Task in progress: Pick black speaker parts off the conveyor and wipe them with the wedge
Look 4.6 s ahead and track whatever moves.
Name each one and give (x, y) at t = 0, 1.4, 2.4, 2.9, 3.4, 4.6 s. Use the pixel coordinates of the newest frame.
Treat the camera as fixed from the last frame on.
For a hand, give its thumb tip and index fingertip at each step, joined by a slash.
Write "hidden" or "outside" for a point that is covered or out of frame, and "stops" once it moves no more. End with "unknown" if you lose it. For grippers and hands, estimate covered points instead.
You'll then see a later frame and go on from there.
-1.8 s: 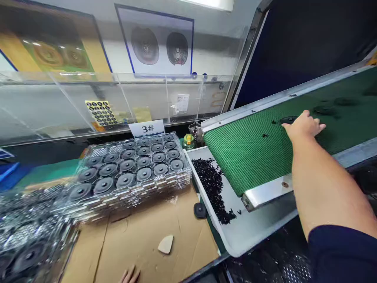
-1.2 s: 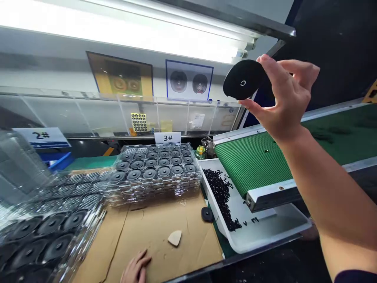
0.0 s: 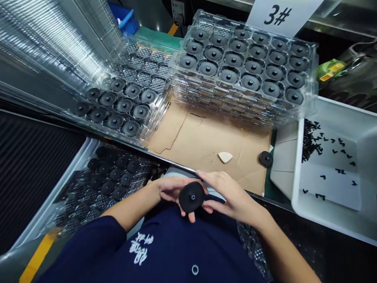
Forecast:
black oval speaker part: (192, 197) (211, 181) (207, 183) (204, 183) (194, 171) (204, 174)
cream sponge wedge: (225, 157) (217, 165) (212, 179) (232, 154) (211, 169) (226, 189)
left hand: (187, 180)/(207, 195) (210, 180)/(213, 162) unknown
right hand: (207, 204)/(199, 174) (218, 177)/(215, 166) (228, 190)/(218, 177) (227, 156)/(225, 148) (209, 171)/(209, 165) (229, 187)/(225, 176)

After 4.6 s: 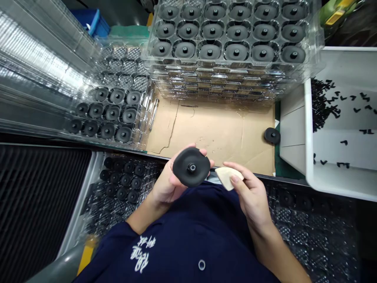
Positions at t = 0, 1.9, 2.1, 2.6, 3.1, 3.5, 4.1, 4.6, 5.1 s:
black oval speaker part: (191, 167) (198, 182) (194, 178) (199, 166) (190, 169) (187, 175) (188, 168) (193, 169) (189, 166)
cream sponge wedge: (228, 177) (212, 151) (220, 164) (186, 172) (204, 167) (220, 183) (215, 176) (190, 167) (216, 162)
left hand: (181, 177)/(194, 146) (185, 183)/(208, 165) (176, 175)/(204, 161) (197, 178)/(197, 151) (186, 181)/(194, 152) (186, 185)/(192, 158) (182, 180)/(189, 152) (189, 178)/(192, 153) (186, 177)/(188, 148)
right hand: (230, 174)/(225, 163) (219, 157)/(207, 149) (220, 161)/(216, 153) (199, 187)/(187, 172) (210, 178)/(198, 169) (225, 182)/(217, 173) (218, 181)/(211, 173) (209, 172)/(196, 162) (215, 161)/(208, 153)

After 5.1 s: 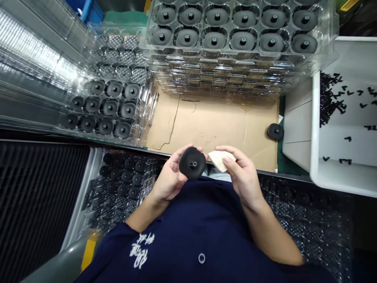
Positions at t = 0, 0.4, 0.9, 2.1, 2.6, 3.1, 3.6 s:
black oval speaker part: (193, 164) (194, 160) (189, 170) (182, 234) (209, 190) (237, 176) (311, 219)
cream sponge wedge: (220, 160) (200, 167) (216, 166) (229, 145) stops
left hand: (191, 175)/(191, 145) (199, 177)/(189, 145) (181, 172)/(193, 151) (200, 225)/(170, 187) (213, 205)/(203, 146) (229, 186)/(222, 143) (259, 210)/(260, 196)
right hand: (220, 158)/(212, 150) (208, 173)/(199, 161) (220, 162)/(212, 155) (215, 211)/(212, 194) (217, 197)/(208, 183) (253, 185)/(244, 178) (307, 213)/(300, 215)

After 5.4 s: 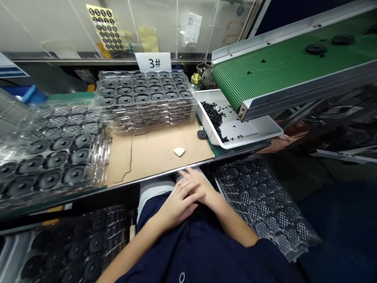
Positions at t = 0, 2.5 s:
green water bottle with yellow spout: (196, 82) (158, 143)
left hand: (192, 204)/(201, 195) (171, 164)/(140, 141)
right hand: (185, 187)/(181, 173) (163, 151)/(160, 128)

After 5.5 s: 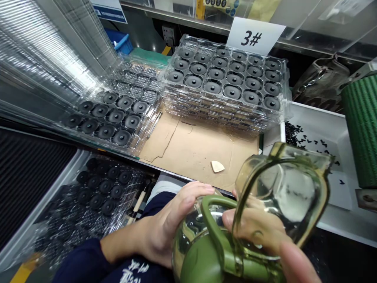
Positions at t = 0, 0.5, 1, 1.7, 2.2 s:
green water bottle with yellow spout: hidden (222, 224) (226, 207) (205, 189) (201, 175)

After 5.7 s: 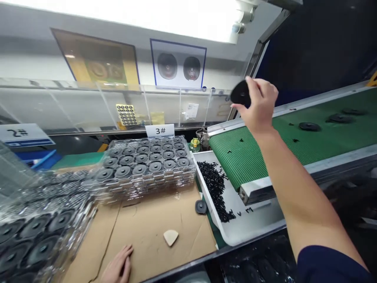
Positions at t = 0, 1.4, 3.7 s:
cream sponge wedge: (171, 237) (141, 248) (104, 241)
black oval speaker part: (241, 94) outside (118, 260)
right hand: (231, 104)/(247, 78) (141, 271)/(147, 237) (119, 252)/(112, 248)

